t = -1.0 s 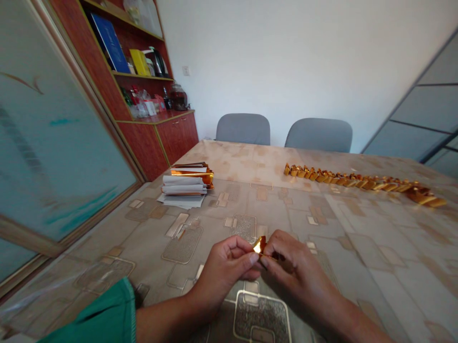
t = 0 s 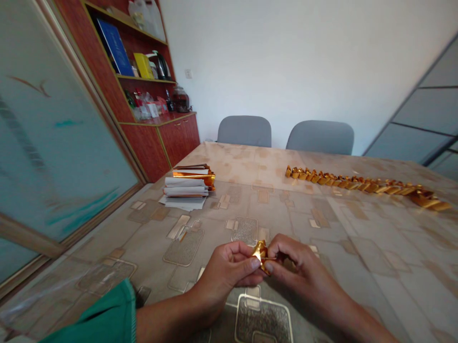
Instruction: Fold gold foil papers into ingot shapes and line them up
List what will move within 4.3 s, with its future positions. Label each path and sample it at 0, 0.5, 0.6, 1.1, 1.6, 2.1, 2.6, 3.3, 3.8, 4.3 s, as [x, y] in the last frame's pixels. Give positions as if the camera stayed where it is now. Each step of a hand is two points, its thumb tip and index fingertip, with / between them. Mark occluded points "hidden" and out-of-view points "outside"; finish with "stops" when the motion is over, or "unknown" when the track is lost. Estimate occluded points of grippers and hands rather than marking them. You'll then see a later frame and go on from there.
left hand: [266, 258]/[256, 260] [265, 259]/[252, 261] [265, 258]/[252, 260] [262, 252]/[250, 255] [267, 259]/[255, 261] [263, 252]/[248, 255] [263, 254]/[248, 258] [262, 253]/[249, 256] [265, 257]/[250, 259] [260, 249]/[250, 253]
right hand: [265, 261]/[271, 272] [269, 262]/[274, 274] [268, 263]/[273, 274] [268, 261]/[271, 263] [264, 259]/[266, 272] [264, 257]/[265, 251] [264, 258]/[268, 263] [262, 258]/[262, 262] [264, 256]/[268, 267] [264, 258]/[267, 267]

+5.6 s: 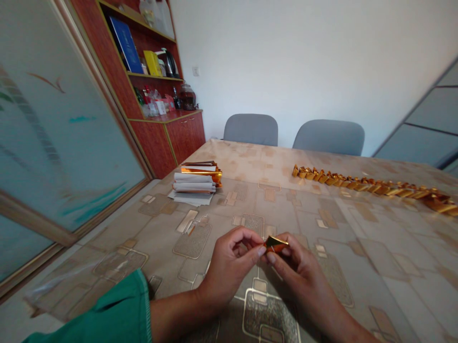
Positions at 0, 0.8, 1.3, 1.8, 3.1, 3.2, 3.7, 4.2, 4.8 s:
gold foil paper ingot: [275, 246] [277, 253] [278, 264] [279, 271] [274, 280] [279, 281] [278, 278] [277, 278] [275, 270]
left hand: [266, 247]/[261, 247] [269, 250]/[261, 254] [274, 258]/[259, 259] [274, 265]/[261, 263] [275, 274]/[270, 269] [276, 269]/[273, 270] [272, 268]/[259, 269] [273, 268]/[267, 256] [272, 260]/[269, 250]
right hand: [266, 253]/[265, 255] [271, 263]/[265, 258] [274, 251]/[271, 268] [274, 255]/[267, 269] [284, 260]/[276, 282] [282, 265]/[277, 283] [284, 265]/[279, 273] [283, 259]/[279, 276] [283, 251]/[280, 272]

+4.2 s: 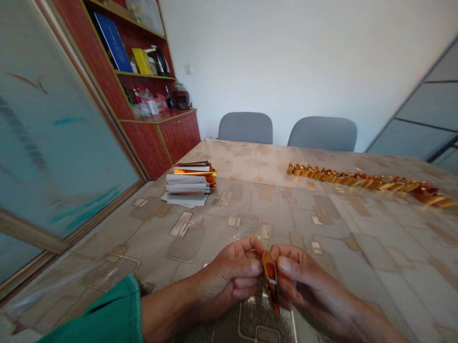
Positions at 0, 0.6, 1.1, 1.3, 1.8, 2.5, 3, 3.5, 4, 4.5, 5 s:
gold foil paper ingot: [271, 279] [270, 270] [268, 270] [267, 265] [266, 266] [264, 267] [264, 265] [264, 262] [264, 273] [267, 247] [266, 257]
left hand: [266, 269]/[262, 256] [266, 261]/[264, 250] [261, 258]/[264, 247] [262, 258]/[262, 242] [269, 263]/[263, 247] [272, 260]/[261, 250] [271, 259]/[261, 250] [264, 259]/[262, 235] [262, 275]/[268, 244] [269, 274]/[268, 238] [258, 258]/[261, 245]
right hand: [277, 259]/[274, 276] [277, 251]/[275, 272] [274, 254]/[274, 268] [272, 250]/[279, 269] [272, 250]/[274, 274] [270, 253]/[282, 279] [270, 252]/[287, 284] [274, 254]/[270, 261] [279, 269]/[266, 274] [278, 248]/[267, 247] [281, 270]/[262, 260]

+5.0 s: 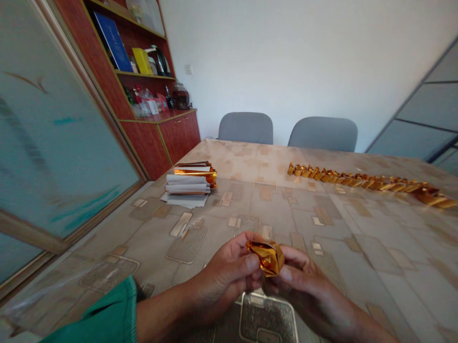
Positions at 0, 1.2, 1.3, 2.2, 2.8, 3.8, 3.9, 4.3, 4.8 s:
gold foil paper ingot: [268, 258] [267, 272] [267, 272] [266, 273] [258, 268] [262, 266] [262, 265] [263, 260] [265, 271]
left hand: [259, 259]/[262, 247] [260, 258]/[265, 245] [262, 261]/[264, 248] [261, 261]/[263, 250] [264, 261]/[261, 250] [263, 259]/[262, 248] [263, 259]/[262, 248] [260, 249]/[264, 243] [263, 260]/[265, 247]
right hand: [282, 272]/[263, 261] [279, 261]/[280, 285] [279, 262]/[274, 276] [275, 261]/[273, 280] [271, 265]/[264, 271] [274, 263]/[256, 266] [274, 263]/[260, 268] [272, 256]/[257, 256] [277, 264]/[283, 287]

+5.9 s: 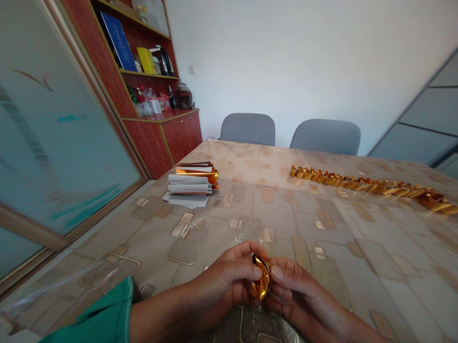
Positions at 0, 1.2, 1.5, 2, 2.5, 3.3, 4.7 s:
gold foil paper ingot: [260, 277] [267, 255] [268, 253] [271, 264] [272, 267] [267, 258] [271, 248]
left hand: [266, 277]/[266, 261] [270, 276]/[270, 249] [263, 258]/[261, 236] [266, 269]/[268, 253] [264, 262]/[269, 255] [262, 254]/[263, 247] [262, 246]/[259, 234]
right hand: [276, 272]/[267, 284] [282, 261]/[274, 242] [272, 272]/[277, 273] [273, 279]/[264, 271] [272, 281]/[263, 268] [272, 272]/[263, 262] [276, 261]/[270, 252]

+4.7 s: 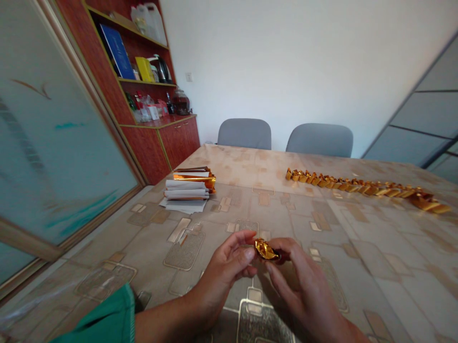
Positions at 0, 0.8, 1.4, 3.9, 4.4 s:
left hand: [257, 249]/[255, 237] [256, 253]/[253, 249] [256, 257]/[252, 250] [194, 172]/[199, 172] unknown
right hand: [272, 263]/[265, 254] [267, 268]/[257, 268] [263, 270]/[257, 273] [363, 215]/[361, 216] [294, 244]/[290, 252]

